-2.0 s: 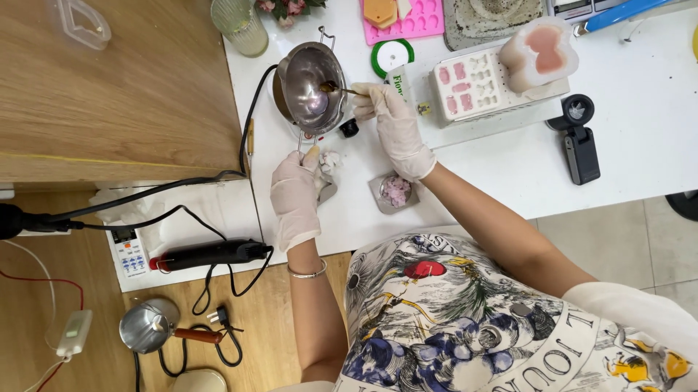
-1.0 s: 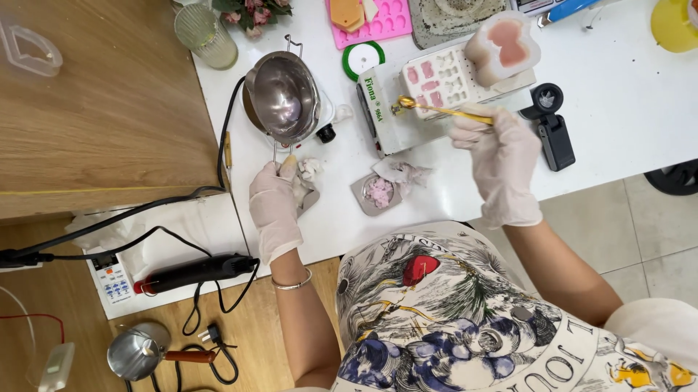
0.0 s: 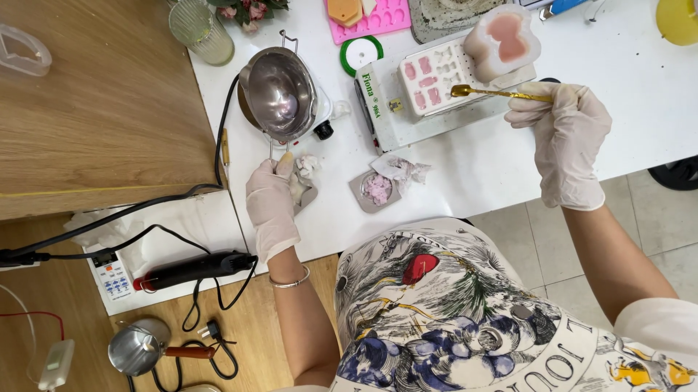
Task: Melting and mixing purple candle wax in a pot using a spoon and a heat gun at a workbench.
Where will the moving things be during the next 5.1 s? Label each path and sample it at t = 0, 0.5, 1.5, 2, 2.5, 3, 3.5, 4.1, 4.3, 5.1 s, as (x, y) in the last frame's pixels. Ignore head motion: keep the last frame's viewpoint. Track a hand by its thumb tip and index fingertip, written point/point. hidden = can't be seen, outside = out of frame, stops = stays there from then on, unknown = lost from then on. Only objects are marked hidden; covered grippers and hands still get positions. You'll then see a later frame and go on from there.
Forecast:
long gold spoon: (502, 94) (495, 85) (318, 115) (442, 95) (504, 90) (500, 89) (477, 114) (482, 108) (479, 91) (484, 101)
right hand: (570, 81)/(547, 90) (572, 89)/(542, 94) (359, 91)/(338, 102) (508, 78)/(484, 85) (574, 70)/(549, 81) (554, 90)/(541, 90) (502, 147)/(483, 127) (504, 131)/(503, 124) (514, 92)/(510, 95) (505, 120)/(498, 107)

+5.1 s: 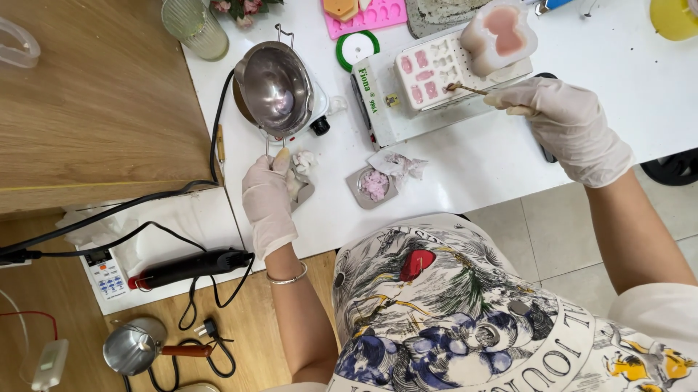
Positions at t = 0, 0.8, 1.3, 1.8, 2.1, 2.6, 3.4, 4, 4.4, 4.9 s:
long gold spoon: (483, 94) (483, 69) (503, 74) (316, 89) (313, 86) (316, 102) (501, 87) (503, 86) (498, 75) (290, 94)
right hand: (504, 113)/(496, 100) (532, 27)/(519, 48) (563, 68)/(547, 73) (351, 77)/(331, 84) (342, 71)/(327, 80) (362, 75)/(340, 90) (569, 79)/(542, 85) (570, 76)/(550, 87) (574, 71)/(549, 78) (326, 83)/(307, 90)

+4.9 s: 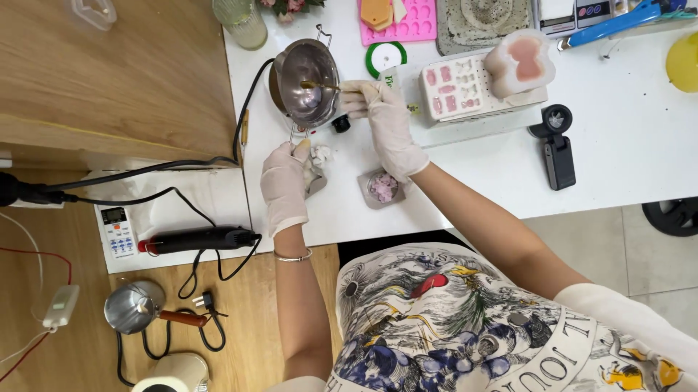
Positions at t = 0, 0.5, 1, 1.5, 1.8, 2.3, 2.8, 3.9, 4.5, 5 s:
long gold spoon: (330, 87) (332, 103) (380, 99) (508, 97) (502, 103) (498, 101) (503, 99) (326, 109) (456, 99) (498, 107)
right hand: (367, 82)/(347, 86) (368, 89)/(348, 97) (432, 94)/(405, 98) (567, 96)/(536, 100) (554, 98)/(530, 104) (558, 94)/(542, 102) (572, 96)/(551, 105) (364, 93)/(345, 102) (516, 97)/(489, 100) (548, 105)/(537, 109)

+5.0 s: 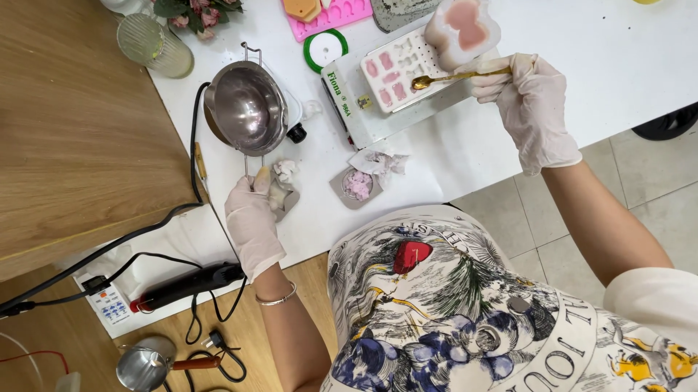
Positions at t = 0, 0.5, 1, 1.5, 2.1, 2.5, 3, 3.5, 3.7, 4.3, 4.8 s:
long gold spoon: (461, 76) (463, 74) (464, 70) (283, 107) (292, 119) (342, 103) (460, 50) (458, 57) (453, 61) (281, 108) (292, 116)
right hand: (512, 62)/(502, 69) (529, 53)/(518, 66) (544, 54)/(523, 66) (326, 93)/(311, 100) (327, 93)/(310, 109) (396, 79)/(369, 94) (522, 28)/(492, 45) (519, 40)/(505, 50) (512, 55)/(493, 63) (320, 109)/(304, 105) (321, 93)/(311, 111)

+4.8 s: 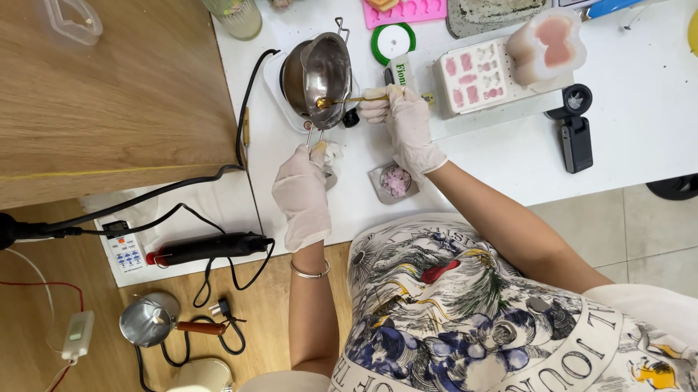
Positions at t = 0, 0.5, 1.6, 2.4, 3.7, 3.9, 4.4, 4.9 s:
long gold spoon: (353, 100) (414, 97) (523, 81) (514, 81) (355, 110) (382, 105) (529, 80) (535, 87)
left hand: (320, 149)/(310, 158) (315, 153)/(315, 168) (313, 155)/(304, 167) (310, 156)/(306, 167) (319, 153)/(309, 162) (313, 154)/(314, 167) (315, 154)/(302, 172) (310, 157)/(304, 173)
right hand: (388, 83)/(373, 99) (472, 84)/(442, 94) (589, 77)/(565, 84) (556, 111)/(545, 101) (396, 95)/(374, 107) (432, 95)/(408, 101) (596, 75)/(565, 83) (599, 86)/(569, 91)

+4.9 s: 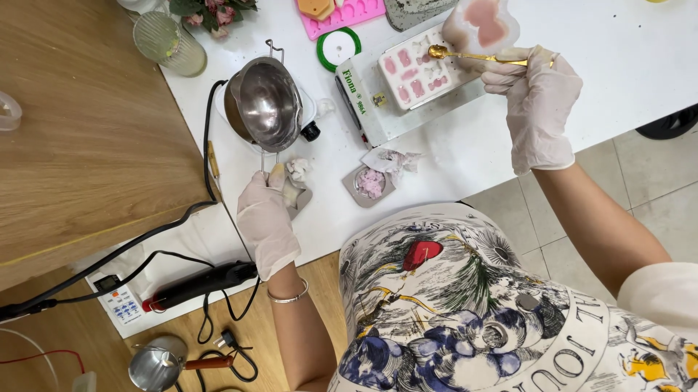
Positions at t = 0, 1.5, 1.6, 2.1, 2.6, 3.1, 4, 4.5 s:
long gold spoon: (479, 58) (353, 96) (315, 107) (304, 108) (328, 112) (471, 63) (465, 63) (303, 96)
left hand: (275, 172)/(274, 188) (282, 167)/(281, 185) (274, 165)/(286, 176) (282, 166)/(281, 184) stops
right hand: (540, 44)/(512, 55) (409, 101)/(384, 105) (359, 104)/(341, 106) (338, 90)/(322, 104) (377, 92)/(354, 104) (540, 57)/(511, 66) (530, 90)/(504, 80) (330, 99)/(313, 98)

